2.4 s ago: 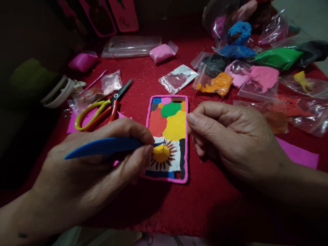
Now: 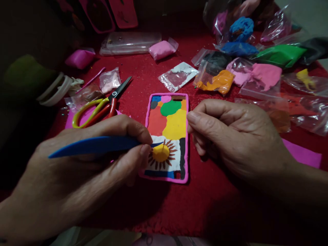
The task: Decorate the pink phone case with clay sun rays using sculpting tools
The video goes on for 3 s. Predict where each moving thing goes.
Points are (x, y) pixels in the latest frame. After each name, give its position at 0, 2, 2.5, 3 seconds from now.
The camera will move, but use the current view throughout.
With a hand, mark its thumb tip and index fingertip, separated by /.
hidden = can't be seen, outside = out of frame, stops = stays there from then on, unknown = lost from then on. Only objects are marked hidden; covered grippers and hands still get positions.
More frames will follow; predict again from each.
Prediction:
blue sculpting tool: (101, 144) hidden (4, 134) (39, 136)
right hand: (186, 115)/(197, 141) (186, 116)/(194, 143) (187, 118)/(195, 143) (187, 120)/(193, 135)

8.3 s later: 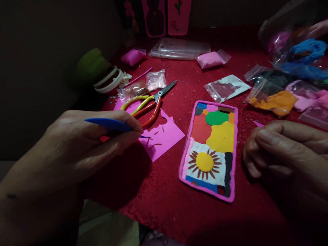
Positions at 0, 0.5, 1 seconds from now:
left hand: (136, 134)/(140, 132) (131, 138)/(139, 136) (129, 136)/(134, 141)

